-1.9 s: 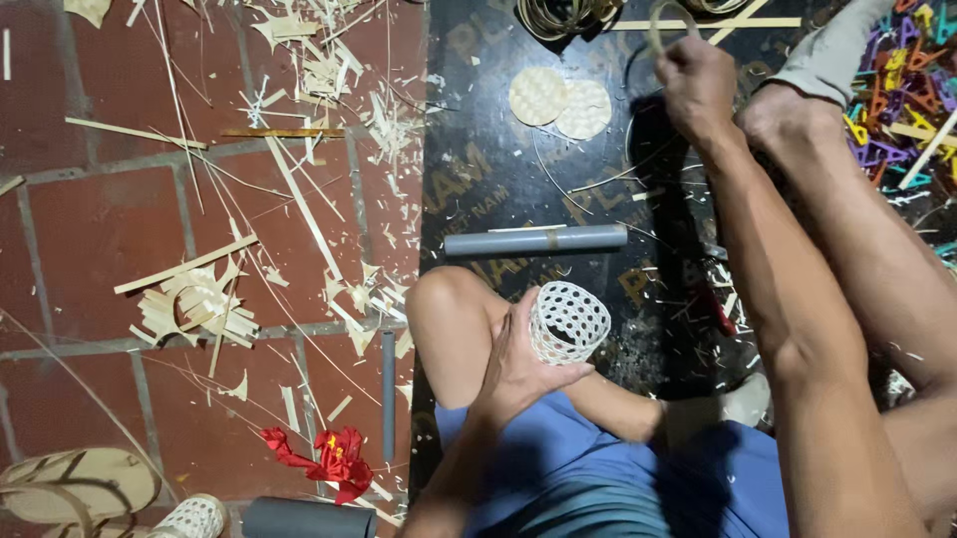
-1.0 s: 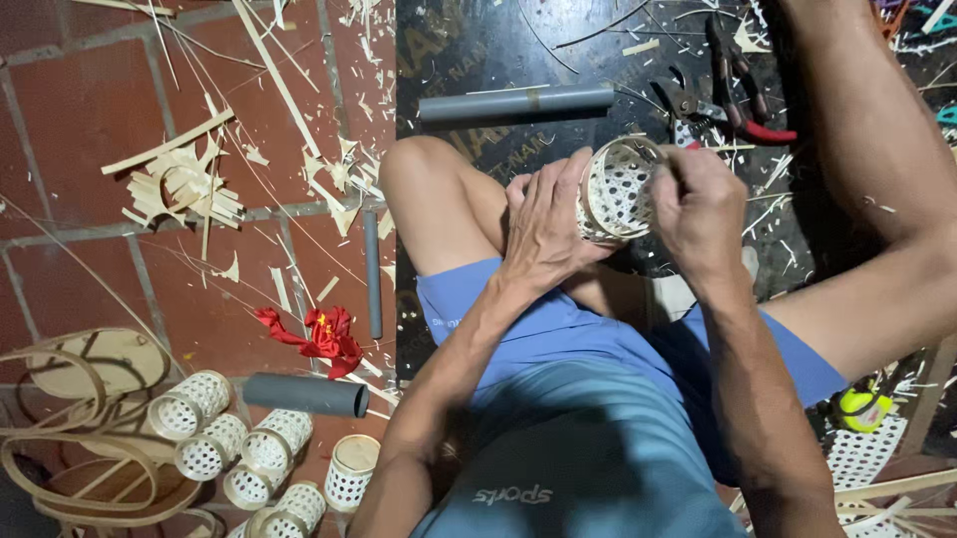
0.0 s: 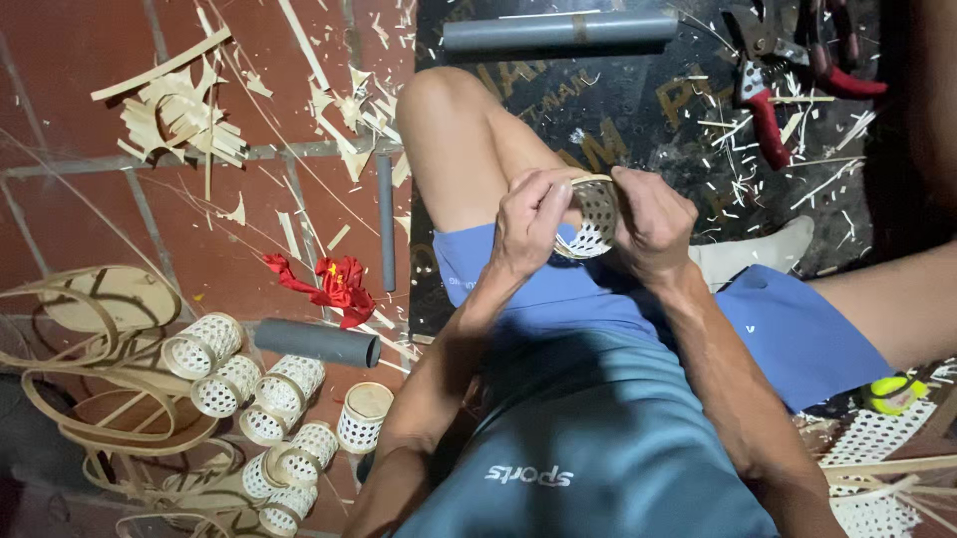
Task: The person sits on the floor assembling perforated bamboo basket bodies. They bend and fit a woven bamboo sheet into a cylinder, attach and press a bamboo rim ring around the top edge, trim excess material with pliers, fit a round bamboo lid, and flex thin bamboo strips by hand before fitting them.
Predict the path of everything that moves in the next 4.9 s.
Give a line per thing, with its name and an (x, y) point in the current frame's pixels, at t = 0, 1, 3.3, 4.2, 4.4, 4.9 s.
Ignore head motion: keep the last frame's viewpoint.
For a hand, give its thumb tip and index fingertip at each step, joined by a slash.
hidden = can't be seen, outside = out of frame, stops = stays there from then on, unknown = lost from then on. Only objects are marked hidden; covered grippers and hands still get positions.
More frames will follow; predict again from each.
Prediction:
white woven bamboo cylinder: (588, 218) (575, 227) (559, 143) (601, 98) (605, 131) (603, 156)
bamboo rim ring: (588, 214) (574, 224) (519, 150) (552, 109) (566, 145) (568, 171)
bamboo rim ring: hidden hidden hidden (762, 65) (648, 124) (636, 147)
left hand: (565, 186)/(580, 174) (547, 192)/(558, 145) (518, 157)/(533, 141) (547, 127)/(560, 114) (556, 156)/(570, 142) (546, 182)/(568, 157)
right hand: (619, 190)/(617, 169) (604, 196)/(599, 188) unknown

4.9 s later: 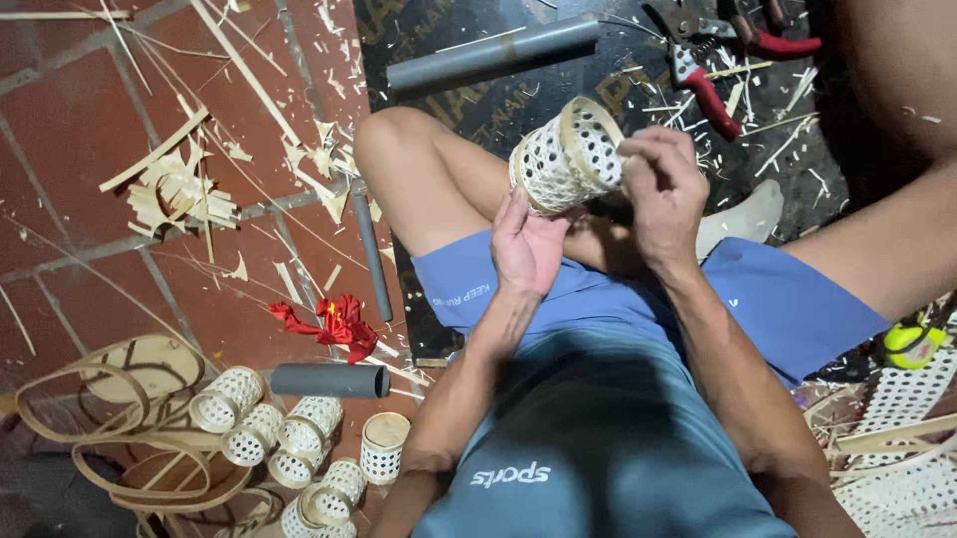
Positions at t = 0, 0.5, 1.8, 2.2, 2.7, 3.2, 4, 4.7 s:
white woven bamboo cylinder: (567, 157) (610, 126) (600, 160) (605, 157) (602, 161) (605, 164) (611, 154) (617, 165)
bamboo rim ring: (535, 178) (580, 130) hidden hidden hidden hidden hidden hidden
bamboo rim ring: (594, 143) (630, 125) (601, 158) (604, 154) (603, 158) (605, 163) (611, 152) (617, 163)
left hand: (519, 191)/(537, 164) (576, 160)/(569, 140) (579, 165)/(568, 140) (584, 135)/(584, 124) (579, 125)/(606, 115) (578, 126)/(599, 113) (571, 170)/(540, 131) (599, 143)/(622, 100)
right hand: (620, 168)/(628, 149) (661, 116)/(665, 88) (626, 128)/(627, 121) (636, 123)/(636, 120) (631, 121)/(630, 126) (633, 122)/(623, 126) (645, 143)/(663, 113) (630, 149)/(648, 113)

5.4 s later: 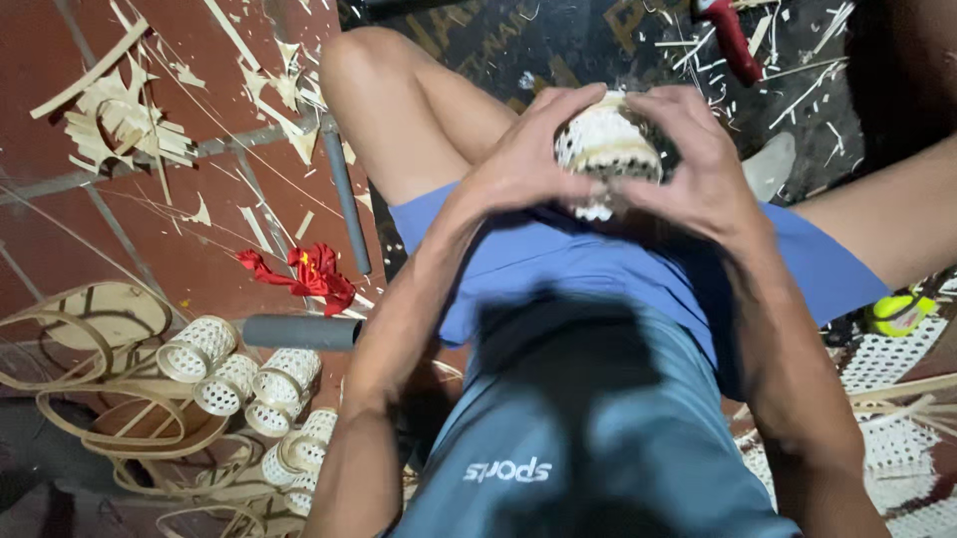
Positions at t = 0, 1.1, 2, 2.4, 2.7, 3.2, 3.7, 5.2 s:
white woven bamboo cylinder: (607, 154) (601, 209) (571, 203) (574, 205) (577, 203) (578, 190) (585, 165) (587, 256)
bamboo rim ring: (613, 169) (601, 209) (571, 200) (574, 199) (578, 197) (578, 187) (585, 177) (592, 307)
left hand: (592, 194)/(599, 92) (575, 229)/(599, 158) (543, 194)/(571, 152) (557, 174)/(554, 166) (554, 165)/(551, 164) (559, 154)/(556, 149) (553, 156)/(568, 109) (567, 227)/(576, 185)
right hand: (628, 181)/(639, 98) (632, 216)/(628, 133) (599, 169)/(590, 158) (601, 172)/(589, 168) (604, 176)/(596, 163) (608, 167)/(604, 146) (597, 190)/(611, 140) (616, 293)/(629, 196)

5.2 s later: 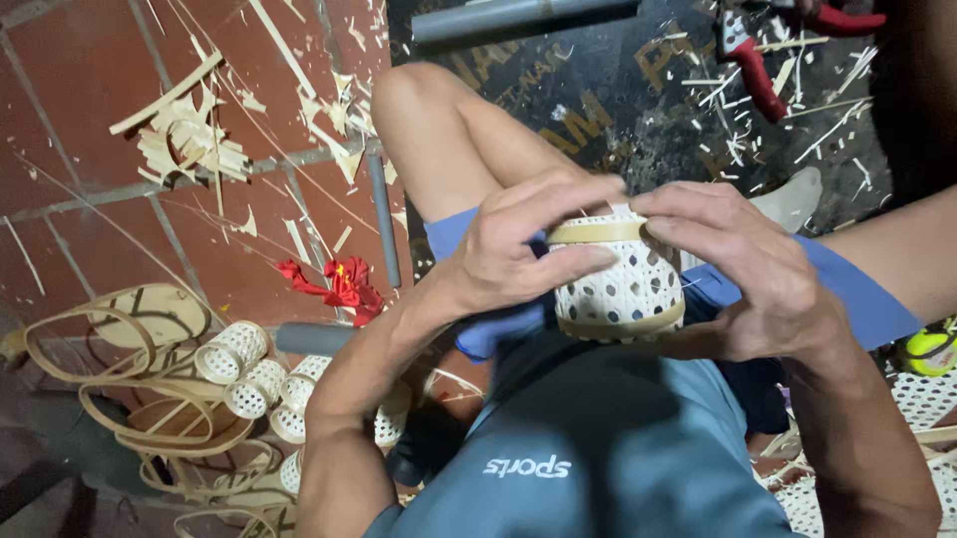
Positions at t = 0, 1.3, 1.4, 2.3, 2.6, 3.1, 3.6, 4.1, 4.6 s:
white woven bamboo cylinder: (616, 275) (588, 228) (583, 239) (653, 268) (634, 257) (598, 233) (617, 266) (649, 264) (673, 252)
bamboo rim ring: (601, 233) (583, 181) (591, 200) (649, 271) (646, 261) (604, 234) (618, 270) (652, 270) (687, 262)
bamboo rim ring: (621, 324) (594, 274) (583, 292) (579, 249) (578, 238) hidden hidden hidden hidden
left hand: (598, 247)/(609, 207) (560, 190)/(571, 171) (564, 202)/(572, 184) (608, 347)/(628, 340) (628, 330)/(625, 325) (609, 294)/(606, 290) (578, 334)/(600, 337) (571, 347)/(558, 335) (595, 362)/(585, 350)
right hand: (644, 313)/(659, 219) (643, 303)/(623, 161) (644, 290)/(625, 167) (721, 199)/(694, 158) (681, 225)/(662, 208) (657, 263)/(649, 234) (658, 356)/(632, 326) (710, 367)/(673, 330) (718, 378)/(684, 342)

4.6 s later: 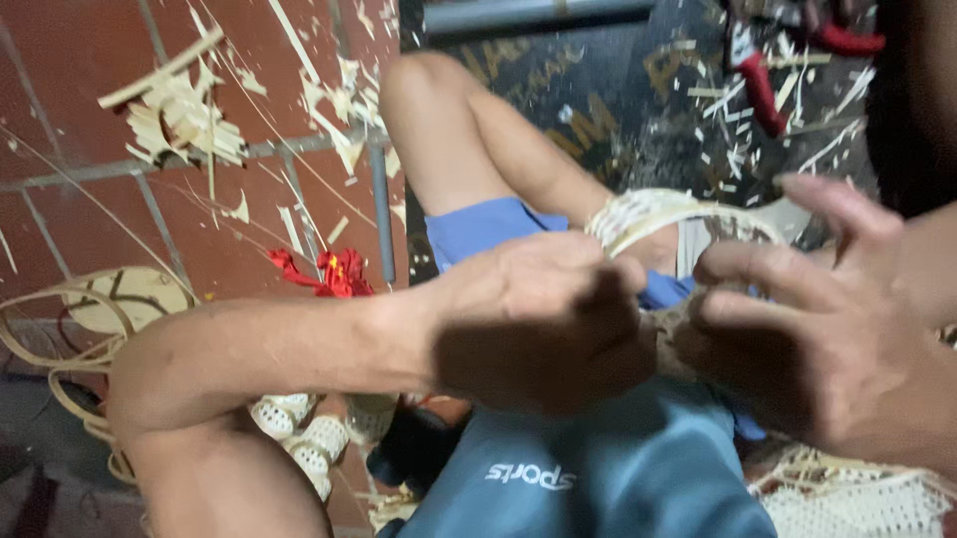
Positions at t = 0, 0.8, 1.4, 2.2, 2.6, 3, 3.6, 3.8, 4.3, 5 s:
white woven bamboo cylinder: (680, 254) (674, 305) (651, 291) (625, 228) (653, 258) (660, 251) (640, 236) (643, 195) (639, 142) (638, 150)
bamboo rim ring: (694, 265) (679, 308) (653, 299) (644, 249) (652, 268) (660, 251) (644, 169) (624, 131) hidden hidden
bamboo rim ring: hidden hidden hidden hidden hidden hidden (641, 296) (652, 205) (639, 141) (638, 147)
left hand: (600, 359)/(593, 346) (611, 380)/(593, 374) (588, 366)/(597, 354) (591, 300)/(585, 296) (577, 339)/(593, 324) (583, 315)/(591, 294) (590, 184)/(610, 191) (564, 147)/(594, 146) (614, 123)/(614, 111) (607, 138)/(604, 129)
right hand: (715, 380)/(684, 344) (723, 342)/(703, 271) (668, 247)/(661, 220) (677, 225)/(702, 171) (653, 327)/(631, 317) (692, 342)/(669, 322) (702, 188)/(662, 183) (769, 144)/(727, 108) (677, 111)/(683, 107) (679, 136)/(683, 140)

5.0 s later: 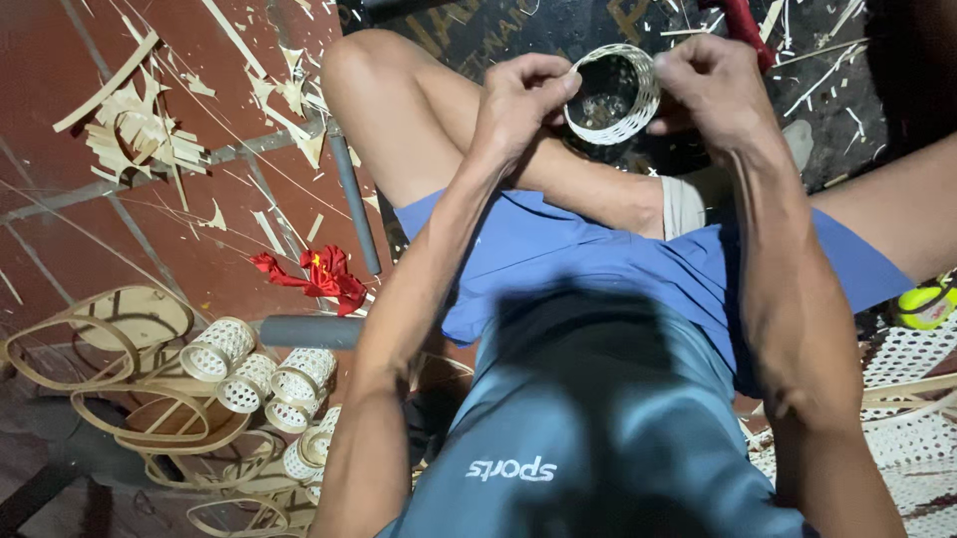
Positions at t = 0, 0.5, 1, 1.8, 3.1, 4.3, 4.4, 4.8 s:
white woven bamboo cylinder: (612, 96) (612, 96) (609, 94) (608, 95) (619, 78) (679, 91) (658, 61) (618, 73)
bamboo rim ring: hidden hidden hidden hidden (619, 21) (681, 32) outside hidden
bamboo rim ring: (612, 93) (612, 94) (609, 94) (608, 94) (620, 125) (682, 146) (659, 108) (620, 69)
left hand: (576, 86)/(573, 77) (575, 115)/(568, 75) (571, 66)/(588, 39) (582, 55)/(577, 60) (566, 142)/(559, 127) (628, 179)/(642, 139) (599, 127)/(598, 96) (580, 78)/(576, 57)
right hand: (654, 74)/(659, 78) (651, 103)/(664, 93) (634, 65)/(645, 48) (619, 59)/(638, 55) (660, 129)/(677, 118) (640, 154)/(645, 127) (638, 145)/(636, 137) (662, 89)/(659, 102)

